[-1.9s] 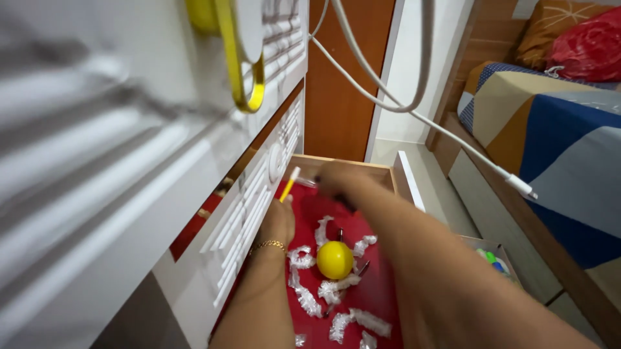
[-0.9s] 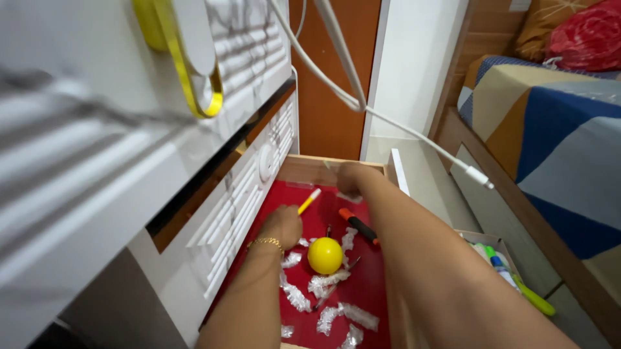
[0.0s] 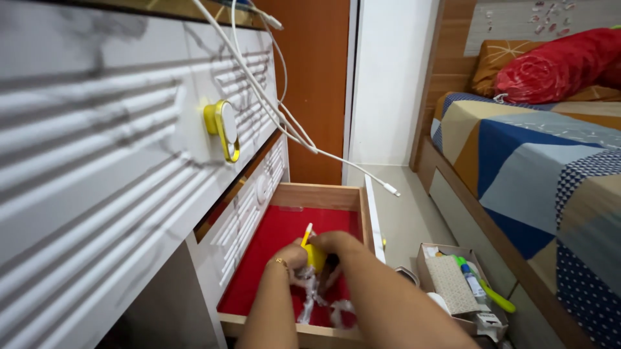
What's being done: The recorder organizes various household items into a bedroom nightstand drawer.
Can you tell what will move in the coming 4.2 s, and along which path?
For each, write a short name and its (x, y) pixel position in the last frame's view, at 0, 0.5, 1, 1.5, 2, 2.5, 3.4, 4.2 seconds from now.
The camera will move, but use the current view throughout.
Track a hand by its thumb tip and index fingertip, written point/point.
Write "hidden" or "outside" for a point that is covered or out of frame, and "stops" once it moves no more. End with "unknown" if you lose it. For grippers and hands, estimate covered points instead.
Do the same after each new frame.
yellow ball: (314, 257) (329, 233) (513, 224) (480, 272) (475, 280) stops
yellow pen with white cap: (307, 236) (312, 204) (484, 192) (462, 261) (475, 279) (497, 338) hidden hidden
bunch of crumpled plastic wrappers: (310, 289) (339, 263) (514, 259) (483, 306) (480, 313) (479, 306) hidden hidden
left hand: (313, 253)/(314, 246) (327, 226)/(336, 227) (486, 214)/(473, 202) (477, 285)/(461, 267) (479, 295)/(444, 270) (478, 317)/(450, 277) (286, 288)/(286, 272) (295, 328)/(311, 298)
right hand: (309, 244)/(315, 263) (309, 209)/(320, 233) (480, 196)/(479, 228) (474, 264)/(464, 277) (475, 282)/(473, 279) (483, 314)/(483, 292) (363, 289)/(350, 272) (365, 340)/(341, 327)

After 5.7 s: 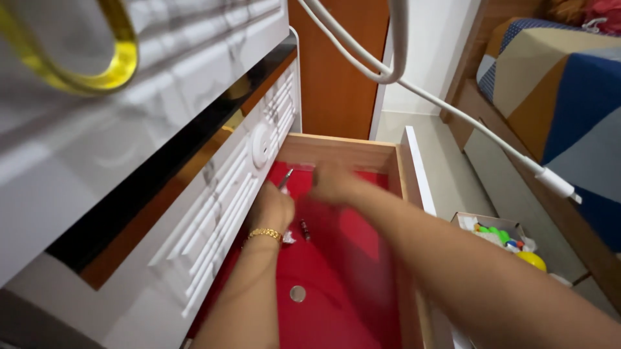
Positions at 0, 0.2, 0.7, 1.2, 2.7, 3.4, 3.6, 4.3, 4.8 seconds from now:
silver metal pen: (285, 179) (281, 186) (312, 236) (296, 283) (306, 281) (339, 274) hidden hidden hidden
small clear plastic tube: (303, 166) (303, 166) hidden hidden (427, 321) (428, 331) (430, 330) hidden hidden
left hand: (283, 193)/(277, 193) (278, 199)/(270, 198) (299, 253)/(286, 239) (310, 287)/(303, 279) (292, 289)/(287, 276) (323, 296)/(317, 285) outside outside outside
right hand: (309, 201)/(316, 195) (296, 226)/(301, 214) (306, 177)/(307, 173) (297, 181)/(313, 176) (421, 330)/(428, 335) (421, 338)/(429, 342) (422, 336)/(428, 338) outside (451, 263)/(423, 246)

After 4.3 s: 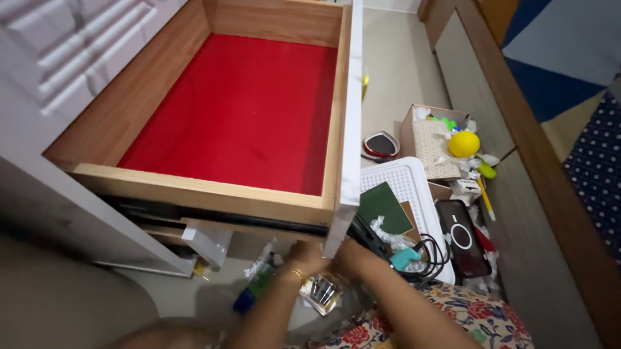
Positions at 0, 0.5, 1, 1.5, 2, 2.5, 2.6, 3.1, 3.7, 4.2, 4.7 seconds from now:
green booklet: (382, 209) (382, 209) (382, 209) (382, 209) (382, 209) (382, 209) (382, 209) (398, 194) (419, 182) (463, 176) (405, 196)
brown booklet with gold emblem: (408, 219) (408, 219) (408, 219) (408, 219) (408, 219) (408, 219) (408, 219) (405, 225) (400, 231) (376, 195) (364, 186)
left hand: (336, 253)/(325, 236) (252, 167)/(264, 174) (148, 64)/(151, 34) (167, 71)/(172, 80) (234, 141)/(235, 127) (391, 258)/(394, 256) (384, 260)/(388, 250) (387, 249)/(378, 230) (383, 214)/(377, 200) (359, 209)/(366, 198) (354, 209)/(362, 193)
right hand: (332, 266)/(335, 256) (362, 77)/(340, 69) (185, 152)/(179, 158) (243, 192)/(224, 209) (399, 120)/(400, 80) (422, 209)/(420, 198) (422, 216)/(420, 208) (391, 210)/(402, 192) (427, 192)/(429, 170) (472, 179)/(466, 180) (427, 205)/(420, 202)

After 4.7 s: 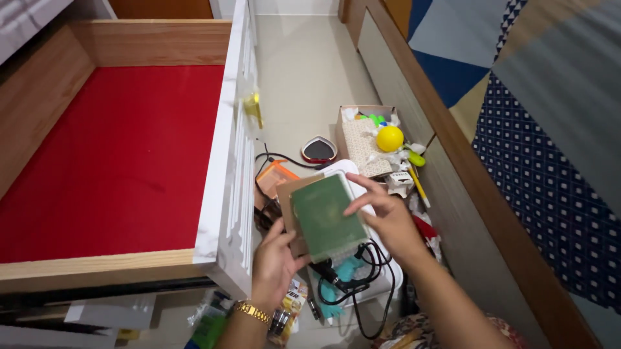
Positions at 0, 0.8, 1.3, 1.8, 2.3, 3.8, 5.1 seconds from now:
green booklet: (328, 216) (330, 220) (451, 168) (103, 107) (103, 175) (49, 208) (49, 208)
brown booklet with gold emblem: (294, 208) hidden hidden hidden (120, 174) (105, 216) (105, 216)
white textured plastic case: (361, 252) (361, 252) hidden hidden hidden (340, 216) (421, 142)
left hand: (291, 232)/(299, 212) (308, 258)/(306, 198) (420, 254)/(413, 163) (37, 127)/(14, 86) (12, 165)/outside (360, 283)/(339, 219) (342, 283)/(315, 233)
right hand: (359, 214)/(351, 213) (352, 223)/(336, 200) (434, 163)/(437, 153) (134, 86)/(102, 58) (90, 157)/(74, 148) (358, 211)/(370, 198) (438, 164)/(440, 140)

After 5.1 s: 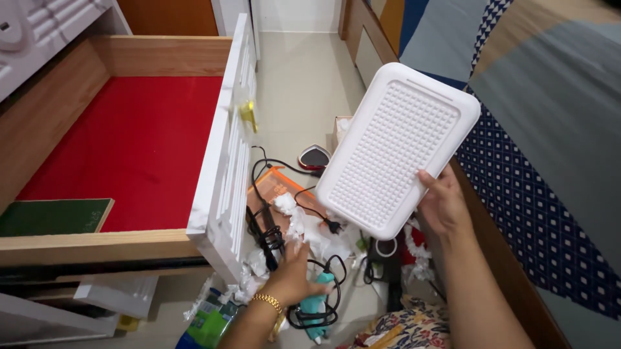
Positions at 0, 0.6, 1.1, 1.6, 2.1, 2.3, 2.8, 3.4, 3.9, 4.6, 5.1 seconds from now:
white textured plastic case: (398, 150) (427, 128) (281, 54) (142, 73) (129, 85) (117, 86) (118, 107) (127, 114) (108, 113) stops
teal glue gun with black cord: (316, 305) (316, 305) (316, 305) (316, 305) (316, 305) (316, 305) (316, 305) (316, 305) (316, 305) (316, 305) (324, 165)
left hand: (329, 289)/(305, 240) (375, 201)/(349, 180) (67, 90)/(130, 99) (0, 119)/(58, 117) (2, 140)/(31, 135) outside/(12, 125) outside outside/(2, 114) (275, 175)/(333, 148) (295, 230)/(303, 223) (296, 210)/(295, 198)
right hand: (419, 173)/(422, 151) (476, 149)/(444, 134) (325, 11)/(319, 29) (155, 19)/(186, 30) (134, 41)/(169, 48) (128, 48)/(168, 51) (154, 77)/(184, 78) (168, 76)/(190, 70) (342, 105)/(331, 86) (335, 285)/(327, 265) (343, 187)/(335, 194)

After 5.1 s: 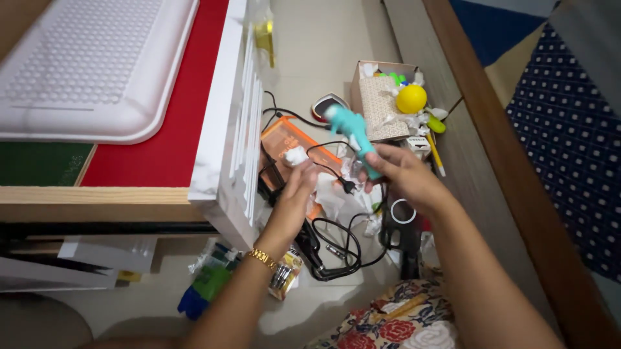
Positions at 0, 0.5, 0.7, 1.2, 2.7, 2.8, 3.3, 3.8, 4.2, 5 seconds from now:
teal glue gun with black cord: (351, 134) (411, 85) (436, 73) (361, 139) (334, 222) (342, 222) (422, 108) (374, 130) (361, 151) (337, 188)
left hand: (310, 179)/(310, 165) (357, 209)/(354, 204) (324, 179)/(325, 182) (303, 144)/(304, 149) (326, 170)/(323, 170) (325, 169)/(324, 169) (321, 168)/(333, 172) (322, 171)/(326, 182) (316, 165)/(316, 167) (311, 163)/(306, 175)
right hand: (367, 158)/(356, 164) (414, 112)/(377, 110) (435, 96)/(421, 90) (372, 156)/(377, 136) (366, 223)/(343, 216) (376, 218)/(351, 214) (436, 140)/(394, 137) (378, 146)/(392, 140) (365, 168)/(376, 147) (358, 200)/(352, 189)

